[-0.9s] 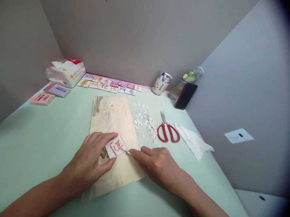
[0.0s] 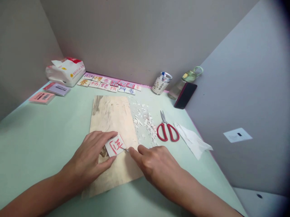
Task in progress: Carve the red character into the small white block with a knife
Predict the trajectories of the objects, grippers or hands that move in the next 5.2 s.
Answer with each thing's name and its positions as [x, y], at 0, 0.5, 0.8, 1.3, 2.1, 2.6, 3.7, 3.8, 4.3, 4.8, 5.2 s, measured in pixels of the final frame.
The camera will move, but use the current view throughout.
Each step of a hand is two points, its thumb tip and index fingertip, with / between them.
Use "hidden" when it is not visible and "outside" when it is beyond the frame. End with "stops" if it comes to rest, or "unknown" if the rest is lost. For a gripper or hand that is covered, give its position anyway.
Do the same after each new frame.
silver craft knife: [128, 151] [127, 150] [127, 152] [127, 157] [130, 153] [130, 153] [136, 156] [137, 158] [130, 153] [138, 158] [138, 158]
left hand: [112, 151]/[117, 135] [112, 151]/[117, 135] [112, 151]/[117, 135] [112, 151]/[117, 135] [112, 151]/[117, 135] [111, 151]/[117, 135] [112, 151]/[116, 135] [112, 151]/[117, 135] [112, 152]/[116, 135] [113, 152]/[116, 135] [117, 159]/[116, 135]
right hand: [142, 157]/[136, 161] [140, 155]/[136, 159] [139, 160]/[130, 152] [139, 161]/[132, 157] [141, 158]/[133, 152] [144, 161]/[134, 155] [140, 161]/[130, 153] [139, 162]/[131, 156] [142, 159]/[133, 153] [141, 161]/[131, 154] [142, 162]/[126, 161]

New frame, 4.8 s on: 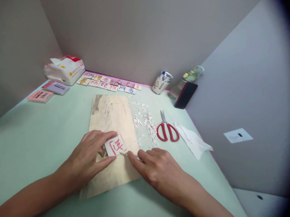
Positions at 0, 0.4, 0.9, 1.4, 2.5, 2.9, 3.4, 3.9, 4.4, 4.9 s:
small white block with red character: [115, 146] [113, 150] [112, 153] [112, 152] [112, 153] [112, 152] [113, 152] [114, 151] [115, 149] [115, 149]
silver craft knife: [137, 158] [137, 158] [147, 165] [141, 177] [137, 185] [151, 165] [153, 157] [148, 168] [151, 156] [151, 165]
left hand: [112, 152]/[115, 135] [116, 159]/[115, 135] [116, 160]/[117, 140] [116, 160]/[117, 143] [119, 160]/[117, 143] [118, 162]/[117, 143] [115, 158]/[119, 142] [113, 159]/[119, 142] [113, 155]/[119, 139] [112, 156]/[119, 139]
right hand: [141, 161]/[131, 154] [142, 162]/[126, 162] [138, 161]/[128, 157] [132, 166]/[124, 167] [128, 172]/[121, 177] [142, 159]/[135, 162] [144, 157]/[139, 160] [138, 167]/[139, 170] [142, 154]/[143, 157] [142, 160]/[141, 164]

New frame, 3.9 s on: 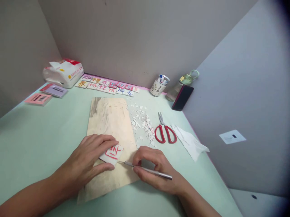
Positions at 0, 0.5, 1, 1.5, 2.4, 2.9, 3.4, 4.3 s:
small white block with red character: [112, 153] [113, 152] [114, 151] [112, 153] [112, 154] [112, 154] [112, 154] [110, 147]
silver craft knife: [146, 170] [148, 158] [149, 166] [135, 179] [132, 178] [132, 178] [133, 178] [133, 157]
left hand: [112, 162]/[118, 144] [111, 158]/[117, 141] [111, 158]/[117, 141] [114, 160]/[118, 143] [112, 159]/[118, 145] [111, 159]/[117, 145] [110, 159]/[118, 146] [111, 153]/[113, 135]
right hand: [136, 169]/[137, 172] [140, 156]/[140, 159] [140, 162]/[139, 166] [131, 174]/[128, 178] [127, 176]/[131, 185] [129, 176]/[131, 184] [129, 173]/[131, 182] [137, 161]/[128, 158]

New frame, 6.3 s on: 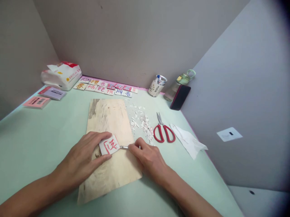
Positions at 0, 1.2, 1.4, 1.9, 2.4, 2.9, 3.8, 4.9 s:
small white block with red character: [109, 145] [109, 148] [110, 150] [112, 149] [110, 145] [113, 151] stops
silver craft knife: [128, 148] [128, 147] [126, 151] [124, 150] [132, 143] [139, 137] [128, 152] [128, 153]
left hand: [108, 151]/[110, 136] [107, 153]/[113, 138] [108, 154]/[114, 139] [109, 155]/[114, 139] [109, 153]/[108, 135] [106, 157]/[114, 139] [109, 156]/[118, 141] [109, 157]/[118, 142]
right hand: [140, 153]/[132, 153] [131, 151]/[116, 148] [129, 157]/[116, 153] [135, 153]/[119, 150] [135, 150]/[119, 139] [142, 137]/[136, 136] [134, 149]/[134, 154] [133, 150]/[135, 156]

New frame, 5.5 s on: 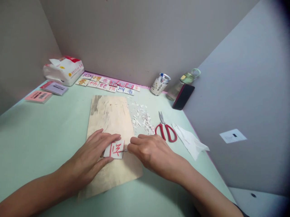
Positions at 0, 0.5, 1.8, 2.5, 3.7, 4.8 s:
silver craft knife: [126, 151] [127, 155] [130, 155] [129, 156] [128, 157] hidden
left hand: [111, 153]/[120, 138] [111, 153]/[119, 139] [112, 155]/[117, 139] [113, 155]/[117, 139] [113, 156]/[116, 139] [113, 157]/[112, 134]
right hand: [138, 147]/[136, 156] [133, 162]/[132, 167] [141, 155]/[138, 165] [140, 159]/[134, 163] [134, 159]/[130, 161] [141, 162]/[121, 153]

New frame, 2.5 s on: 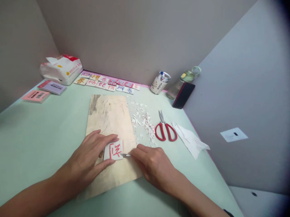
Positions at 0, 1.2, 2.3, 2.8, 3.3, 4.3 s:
silver craft knife: [129, 156] [127, 157] hidden hidden [134, 158] [163, 172]
left hand: [113, 155]/[116, 139] [112, 156]/[116, 139] [112, 157]/[112, 134] [109, 161]/[111, 134] [111, 158]/[114, 133] [112, 157]/[120, 140]
right hand: [140, 158]/[134, 162] [134, 158]/[129, 161] [141, 162]/[121, 154] [145, 164]/[122, 159] [140, 161]/[121, 156] [145, 156]/[141, 153]

